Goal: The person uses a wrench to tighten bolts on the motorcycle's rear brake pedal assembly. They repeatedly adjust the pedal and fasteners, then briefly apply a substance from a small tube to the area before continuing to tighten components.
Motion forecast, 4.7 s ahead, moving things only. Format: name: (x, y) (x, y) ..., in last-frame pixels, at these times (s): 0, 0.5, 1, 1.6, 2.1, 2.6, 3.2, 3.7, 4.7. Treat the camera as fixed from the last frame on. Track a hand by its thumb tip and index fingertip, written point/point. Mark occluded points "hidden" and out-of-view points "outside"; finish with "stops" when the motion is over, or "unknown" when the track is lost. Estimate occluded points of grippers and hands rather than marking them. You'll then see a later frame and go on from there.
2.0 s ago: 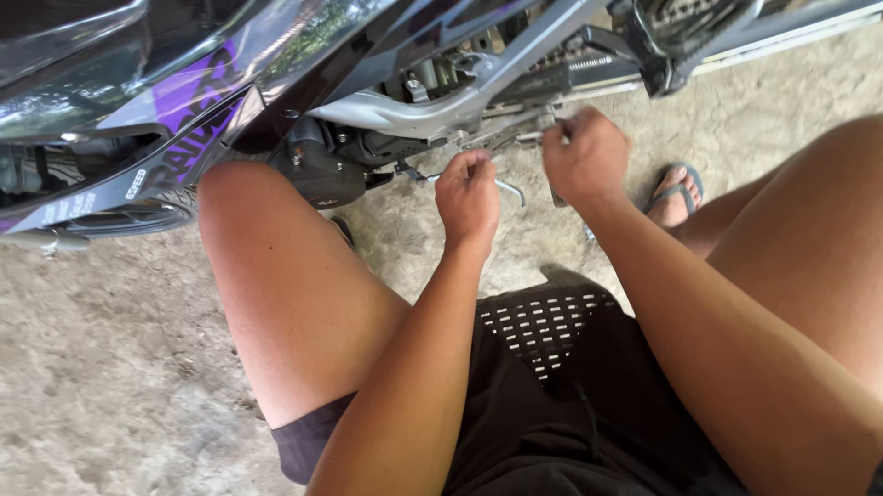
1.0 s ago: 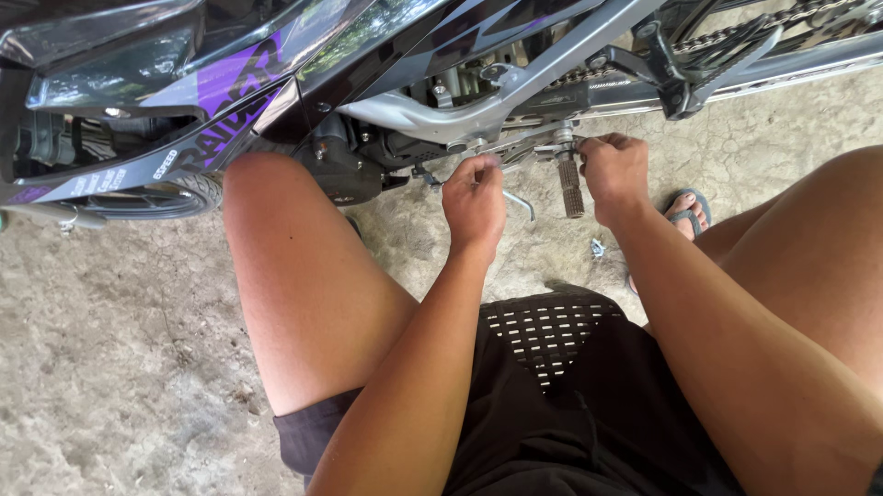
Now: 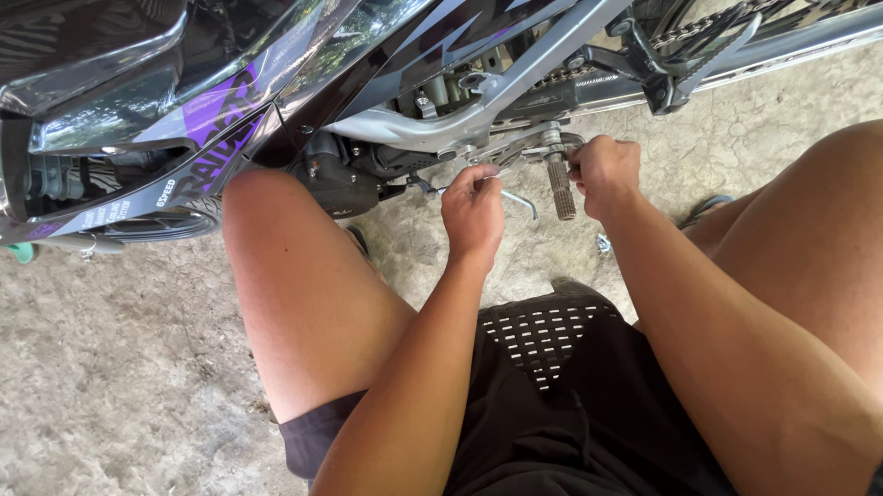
thin silver hex key: (494, 175) (491, 177) (491, 178) (491, 179) (497, 177) (493, 181) (492, 181) (465, 181) (464, 181)
left hand: (496, 182)/(502, 172) (492, 185)/(495, 174) (492, 186)/(496, 176) (491, 188)/(495, 178) (496, 185)/(500, 173) (492, 187)/(495, 175) (489, 189)/(493, 179) (467, 181)/(470, 172) (480, 194)/(470, 192)
right hand: (581, 150)/(572, 159) (582, 151)/(575, 153) (577, 163)/(568, 165) (579, 155)/(574, 157) (582, 165)/(572, 164) (580, 162)/(573, 162) (583, 165)/(572, 162) (574, 168)/(566, 166) (569, 159)/(564, 162)

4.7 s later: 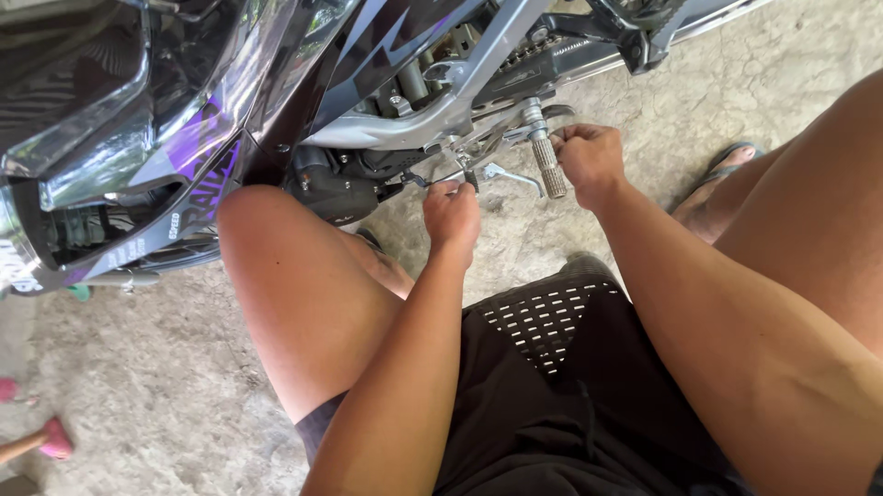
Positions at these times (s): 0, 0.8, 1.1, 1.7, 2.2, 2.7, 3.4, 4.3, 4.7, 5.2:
small metal wrench: (559, 139) (558, 144) (555, 145) (551, 135) (551, 134) (541, 129) (522, 127) (519, 126) (534, 125) (548, 113)
left hand: (467, 188)/(459, 187) (470, 187)/(461, 185) (472, 190)/(463, 189) (466, 192)/(471, 213) (468, 193)/(476, 212) (462, 188)/(467, 203) (465, 177)/(474, 184) (469, 176)/(478, 182) (462, 177)/(472, 183) (463, 175)/(468, 176)
right hand: (553, 138)/(549, 142) (553, 148)/(553, 142) (553, 149)/(550, 145) (548, 138)/(549, 132) (554, 136)/(550, 131) (538, 135)/(540, 133) (529, 135)/(528, 129) (548, 111)/(537, 123) (552, 121)/(549, 127) (566, 102)/(565, 107)

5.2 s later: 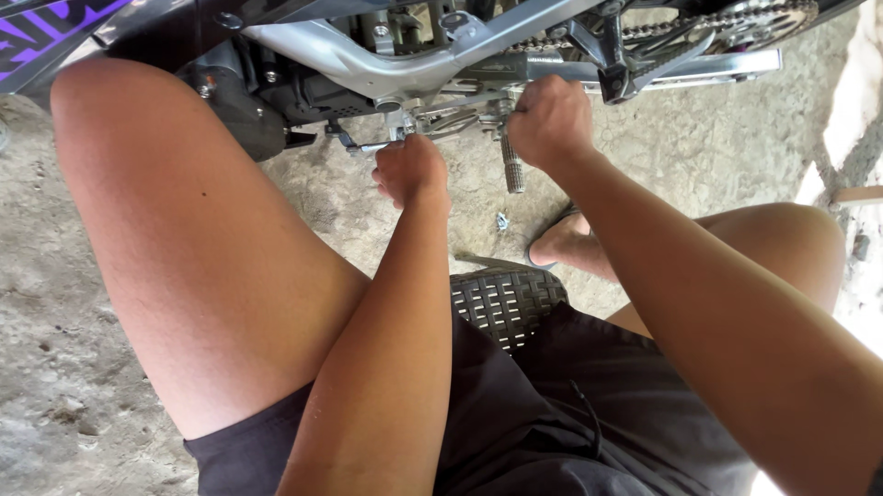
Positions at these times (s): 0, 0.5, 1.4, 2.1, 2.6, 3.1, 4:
small metal wrench: (510, 116) (523, 124) (510, 115) (499, 117) (490, 114) (476, 115) (477, 118)
right hand: (531, 112)/(526, 116) (534, 104)/(531, 107) (528, 118)/(526, 122) (509, 116)/(506, 121) (502, 117)/(511, 117) (491, 109)/(497, 111) (487, 122)/(495, 117)

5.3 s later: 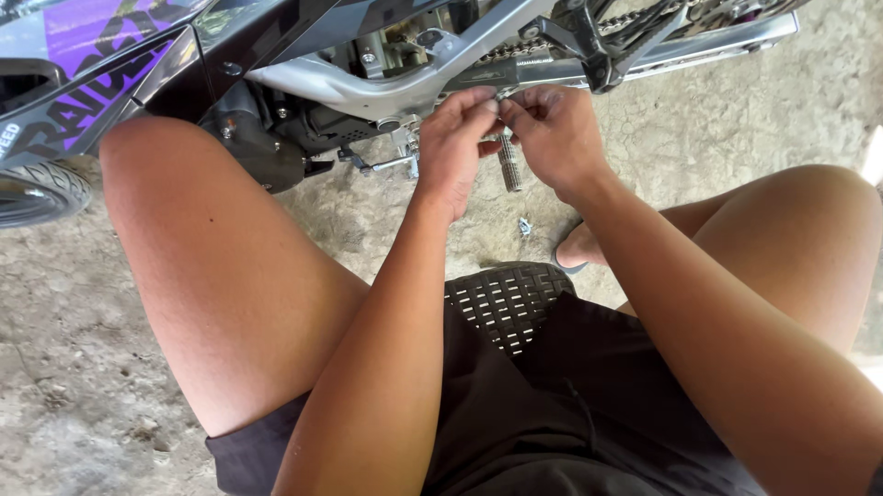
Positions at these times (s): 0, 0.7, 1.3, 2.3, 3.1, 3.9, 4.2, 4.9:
small metal wrench: (499, 110) (488, 119) (483, 113) (479, 109) (487, 125) (479, 126) (470, 127) (484, 129)
left hand: (489, 107)/(493, 97) (465, 115)/(480, 107) (464, 112)/(474, 94) (452, 113)/(454, 98) (393, 184)/(386, 197) (415, 180)/(425, 188) stops
right hand: (507, 106)/(505, 120) (498, 106)/(488, 108) (491, 108)/(485, 114) (488, 109)/(495, 106) (493, 132)/(498, 125) (486, 127)/(500, 124) (475, 127)/(483, 126) (489, 130)/(501, 123)

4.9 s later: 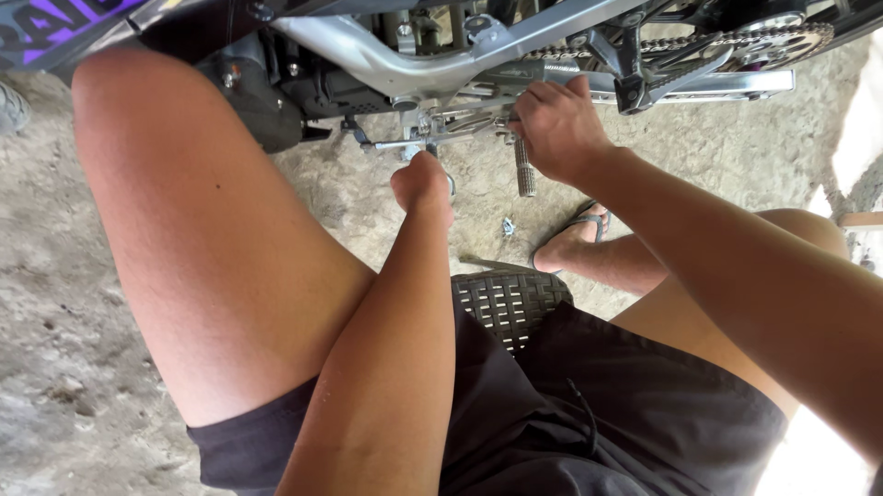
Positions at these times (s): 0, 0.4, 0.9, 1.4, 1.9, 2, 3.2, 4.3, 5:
left hand: (422, 160)/(428, 172) (424, 161)/(429, 172) (428, 163)/(432, 174) (429, 163)/(432, 172) (435, 157)/(430, 164) (436, 155)/(429, 162) (423, 125)/(445, 154) (430, 123)/(451, 156) (432, 123)/(451, 156)

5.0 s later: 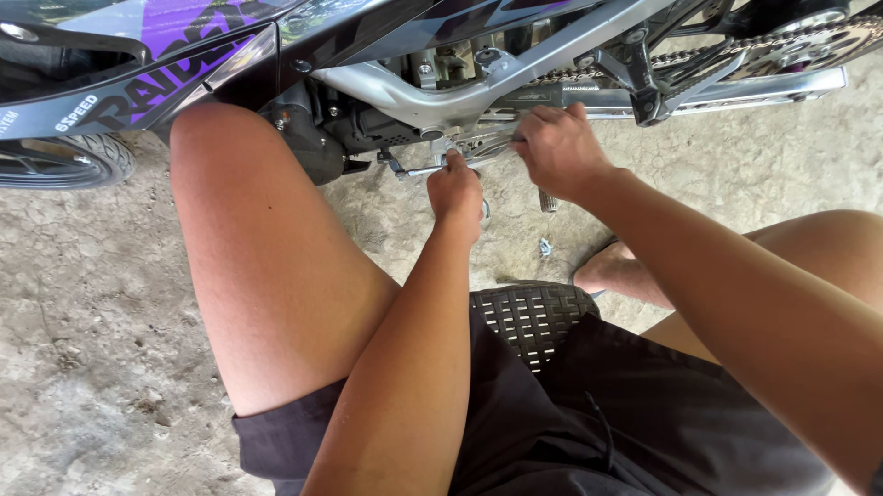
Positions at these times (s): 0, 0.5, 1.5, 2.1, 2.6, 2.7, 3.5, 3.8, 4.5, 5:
small metal wrench: (515, 139) (530, 141) (507, 142) (481, 146) (472, 149) (473, 151) (478, 149) (501, 143) (469, 151) (474, 150)
left hand: (451, 148)/(469, 178) (452, 151)/(472, 181) (438, 174)/(451, 189) (453, 181)/(465, 189) (442, 178)/(460, 184) (441, 179)/(459, 186) (461, 174)/(476, 178) (452, 180)/(467, 186) (454, 179)/(467, 187) (460, 178)/(474, 184)
right hand: (519, 145)/(526, 143) (533, 146)/(542, 143) (516, 153)/(523, 143) (520, 151)/(512, 143) (513, 161)/(501, 152) (525, 163)/(507, 154) (523, 167)/(504, 153) (563, 146)/(550, 128) (511, 168)/(494, 149) (521, 170)/(494, 149)

